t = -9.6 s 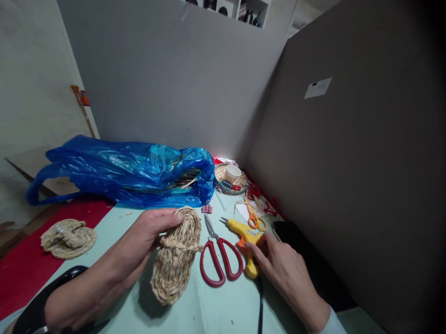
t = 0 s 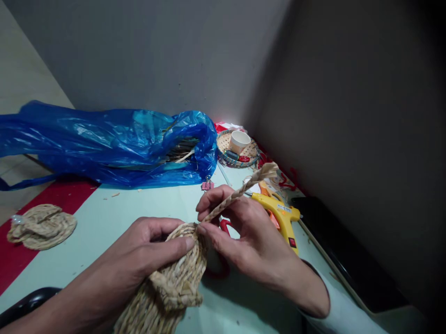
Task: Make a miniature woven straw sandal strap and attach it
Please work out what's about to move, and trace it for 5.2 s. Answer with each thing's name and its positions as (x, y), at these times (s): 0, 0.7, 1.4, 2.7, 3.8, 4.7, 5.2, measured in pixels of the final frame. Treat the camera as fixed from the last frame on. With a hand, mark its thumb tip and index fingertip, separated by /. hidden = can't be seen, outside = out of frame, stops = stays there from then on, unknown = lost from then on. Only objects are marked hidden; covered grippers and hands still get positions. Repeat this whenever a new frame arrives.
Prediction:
miniature woven straw sandal: (167, 283) (152, 286) (170, 265) (200, 242) (172, 260) (174, 258) (175, 254)
twisted straw strap piece: (237, 195) (177, 280) (175, 267) (251, 195) (286, 263) (290, 249) (285, 265)
left hand: (201, 246)/(206, 242) (192, 239)/(180, 245) (199, 232)/(205, 223) (178, 203)/(179, 205) unknown
right hand: (203, 224)/(203, 219) (192, 246)/(173, 247) (192, 241)/(185, 220) (212, 210)/(209, 193) (200, 229)/(201, 222) (199, 226)/(198, 224) (203, 229)/(206, 238)

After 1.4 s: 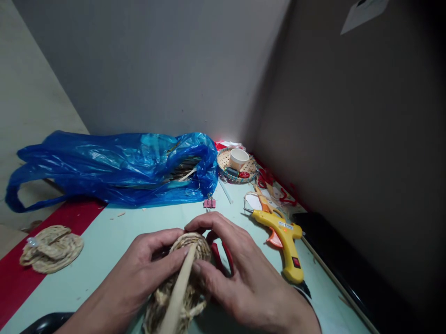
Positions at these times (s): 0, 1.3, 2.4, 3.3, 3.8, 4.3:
miniature woven straw sandal: (174, 288) (202, 263) (176, 282) (178, 279) (178, 275) (183, 273)
twisted straw strap piece: (179, 289) (250, 214) (284, 284) (287, 270) (282, 286) (275, 288)
left hand: (201, 253)/(207, 243) (182, 223)/(182, 225) unknown
right hand: (194, 262)/(188, 240) (214, 230)/(211, 213) (202, 250)/(204, 243) (202, 246)/(200, 245) (205, 250)/(208, 259) (200, 260)/(208, 258)

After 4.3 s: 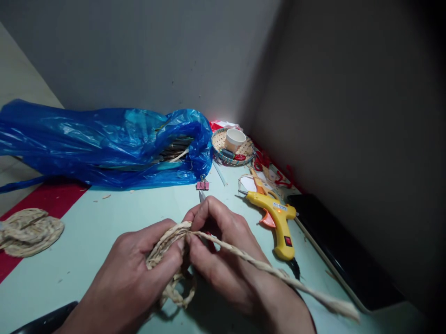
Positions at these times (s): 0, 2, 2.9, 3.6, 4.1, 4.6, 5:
miniature woven straw sandal: (169, 255) (159, 278) (160, 280) (168, 271) (175, 260) (168, 236) (169, 239)
twisted straw strap piece: (268, 268) (193, 162) (204, 162) (217, 168) (221, 160) (201, 149) (208, 149)
left hand: (191, 240)/(182, 258) (177, 226)/(188, 222) (188, 245)/(201, 221) (155, 221)/(178, 209) (198, 251)/(183, 200) (184, 226)/(173, 189) (182, 217)/(184, 189)
right hand: (188, 241)/(197, 239) (212, 192)/(201, 194) (190, 211)/(207, 231) (187, 217)/(190, 221) (194, 209)/(212, 176) (236, 175)/(227, 192) (225, 182)/(234, 216)

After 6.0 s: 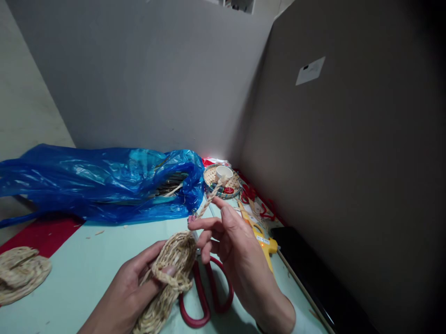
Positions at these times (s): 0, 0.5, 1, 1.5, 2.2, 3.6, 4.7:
miniature woven straw sandal: (167, 281) (154, 273) (154, 290) (164, 286) (160, 292) (165, 273) (159, 279)
twisted straw strap piece: (209, 201) (170, 274) (171, 260) (175, 248) (178, 250) (173, 241) (168, 252)
left hand: (181, 263)/(183, 240) (176, 255)/(176, 230) (177, 262)/(178, 232) (175, 266)/(175, 229) (173, 264)/(170, 262) (171, 253)/(170, 252) (156, 264)/(157, 267)
right hand: (223, 204)/(207, 201) (164, 270)/(169, 247) (160, 280)/(166, 249) (173, 267)/(174, 243) (178, 259)/(175, 245) (204, 243)/(192, 251) (196, 239)/(206, 259)

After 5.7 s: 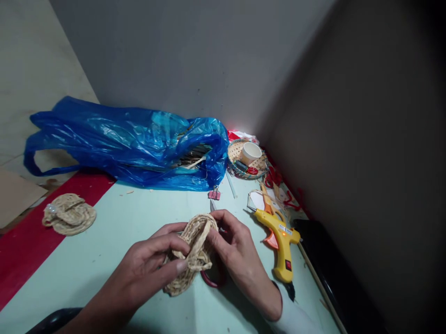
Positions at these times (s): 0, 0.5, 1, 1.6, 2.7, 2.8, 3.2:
miniature woven straw sandal: (190, 252) (189, 251) (190, 251) (183, 255) (184, 269) (184, 272) (182, 262)
twisted straw strap piece: (201, 238) (206, 241) (211, 244) (195, 233) (196, 229) (197, 230) (205, 228)
left hand: (187, 259)/(191, 261) (183, 269)/(191, 274) (184, 272)/(194, 279) (184, 245)/(185, 249) (188, 242)/(195, 234) (187, 242)/(193, 235) (182, 233)/(189, 234)
right hand: (204, 226)/(203, 226) (204, 229)/(203, 227) (204, 234)/(201, 232) (206, 222)/(204, 209) (191, 245)/(190, 242) (192, 244)/(192, 240) (208, 238)/(205, 241)

